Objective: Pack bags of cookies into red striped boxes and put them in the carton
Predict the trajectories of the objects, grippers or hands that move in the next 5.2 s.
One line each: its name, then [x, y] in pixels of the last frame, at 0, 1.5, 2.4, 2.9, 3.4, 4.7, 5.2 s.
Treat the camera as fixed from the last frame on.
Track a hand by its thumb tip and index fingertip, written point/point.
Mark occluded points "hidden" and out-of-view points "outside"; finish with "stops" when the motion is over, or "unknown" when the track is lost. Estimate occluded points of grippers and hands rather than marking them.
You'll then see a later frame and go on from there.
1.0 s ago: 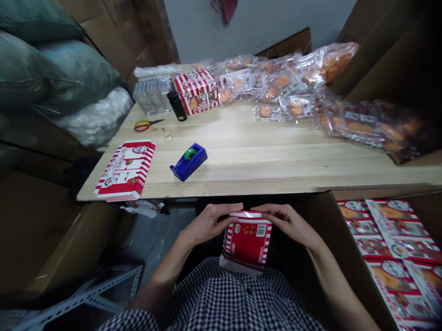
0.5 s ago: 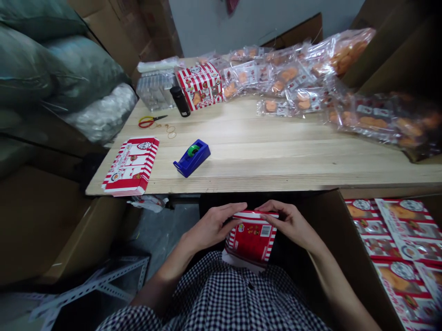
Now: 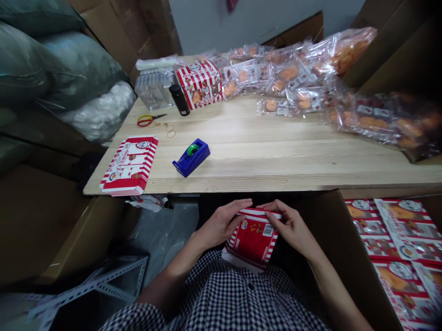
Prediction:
red striped cookie box: [253, 239] [252, 246] [254, 243] [252, 246] [260, 236] [246, 229] [249, 230]
left hand: [246, 218]/[255, 203] [242, 230]/[253, 220] [250, 220]/[255, 219] [241, 235]/[254, 222] [231, 237]/[247, 233] [176, 159]/[177, 165] [175, 171]/[174, 175]
right hand: [267, 213]/[261, 211] [269, 236]/[260, 222] [266, 222]/[259, 219] [271, 236]/[260, 226] [270, 242]/[270, 216] [261, 217]/[256, 209] [268, 210]/[267, 200]

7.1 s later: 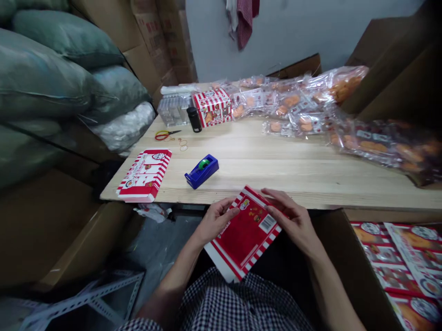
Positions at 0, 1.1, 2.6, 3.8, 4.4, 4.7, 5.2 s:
red striped cookie box: [243, 234] [236, 176] [241, 191] [247, 198] [252, 199] stops
clear bag of cookies: [282, 127] [277, 122] [178, 177] [185, 202] [194, 200] stops
left hand: [240, 210]/[245, 205] [230, 168]/[232, 159] [179, 188]/[179, 184] [185, 202]/[183, 203] [197, 204]/[199, 202] stops
right hand: [269, 210]/[264, 195] [273, 129]/[275, 128] [245, 207]/[233, 178] [247, 215]/[234, 187] stops

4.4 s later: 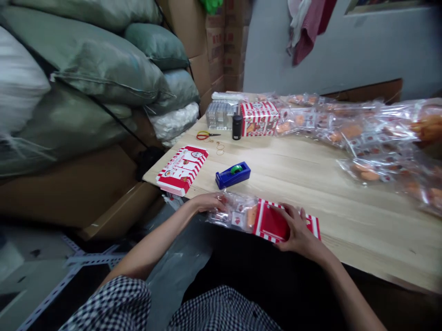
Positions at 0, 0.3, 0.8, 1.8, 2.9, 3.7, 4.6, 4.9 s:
red striped cookie box: [287, 226] [285, 226] [285, 228] [289, 225] [299, 248] [268, 283] [275, 284] [275, 299]
clear bag of cookies: [233, 211] [233, 214] [234, 212] [247, 205] [305, 229] [271, 264] [281, 255] hidden
left hand: [227, 212]/[228, 210] [228, 213]/[227, 211] [231, 215]/[230, 212] [252, 202]/[247, 192] [282, 245]/[285, 230] [258, 257]/[261, 254] [262, 238]/[262, 237] [266, 254]/[276, 247]
right hand: [278, 240]/[272, 208] [276, 238]/[273, 207] [275, 241]/[270, 210] [278, 240]/[277, 205] [334, 258]/[355, 230] [285, 269]/[285, 269] [305, 263]/[295, 246] [304, 273]/[299, 265]

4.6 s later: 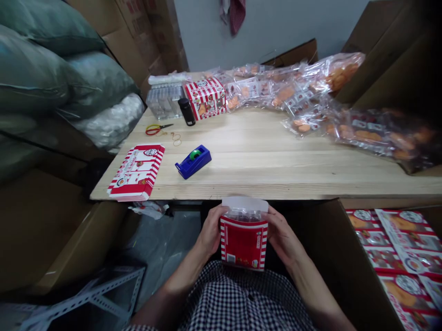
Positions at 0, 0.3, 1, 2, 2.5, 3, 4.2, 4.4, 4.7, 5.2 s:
red striped cookie box: [244, 239] [246, 251] [246, 252] [246, 251] [248, 254] [245, 252] [247, 244] [261, 228] [265, 211] [267, 207]
left hand: [227, 209]/[229, 208] [234, 220]/[241, 210] [235, 224]/[241, 218] [244, 218]/[250, 214] [240, 232]/[250, 220] [237, 225]/[245, 214] [177, 172]/[176, 176] [183, 177]/[185, 177] [256, 212]/[249, 191] [261, 209]/[245, 190]
right hand: [261, 213]/[254, 204] [264, 221]/[261, 217] [262, 230]/[254, 220] [257, 217]/[253, 215] [265, 226]/[255, 218] [256, 226]/[250, 222] [262, 223]/[258, 218] [281, 221]/[278, 214] [272, 226]/[266, 218] [276, 222]/[269, 205]

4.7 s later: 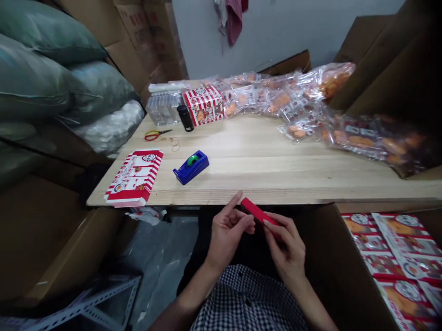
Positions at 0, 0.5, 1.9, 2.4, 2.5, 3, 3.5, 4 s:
red striped cookie box: [261, 216] [268, 210] [420, 325] hidden hidden hidden hidden hidden
red striped cookie box: [135, 177] [135, 177] hidden [138, 175] [137, 176] [201, 173] [243, 235] [233, 242]
right hand: [269, 231]/[262, 223] [272, 227]/[265, 210] [374, 259]/[381, 268] unknown

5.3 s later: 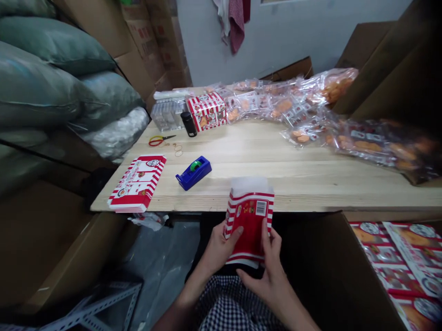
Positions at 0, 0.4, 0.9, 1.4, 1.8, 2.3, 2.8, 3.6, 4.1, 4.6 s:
red striped cookie box: [249, 225] [262, 247] [267, 239] [260, 252] [256, 255] [254, 253] [253, 257] stops
left hand: [242, 228]/[244, 224] [254, 250]/[255, 229] [255, 236]/[255, 228] [244, 239]/[243, 225] [238, 223]/[242, 217] [233, 219]/[238, 223] [237, 221]/[238, 227] [239, 219]/[245, 217] [241, 221]/[246, 218] [240, 224]/[249, 222]
right hand: [243, 264]/[269, 221] [283, 249]/[263, 233] [265, 242]/[263, 227] [276, 247]/[269, 226] [267, 243]/[260, 232] [273, 229]/[276, 210] [271, 225]/[267, 229] [269, 221]/[262, 219] [262, 223]/[257, 221] [266, 225]/[258, 224]

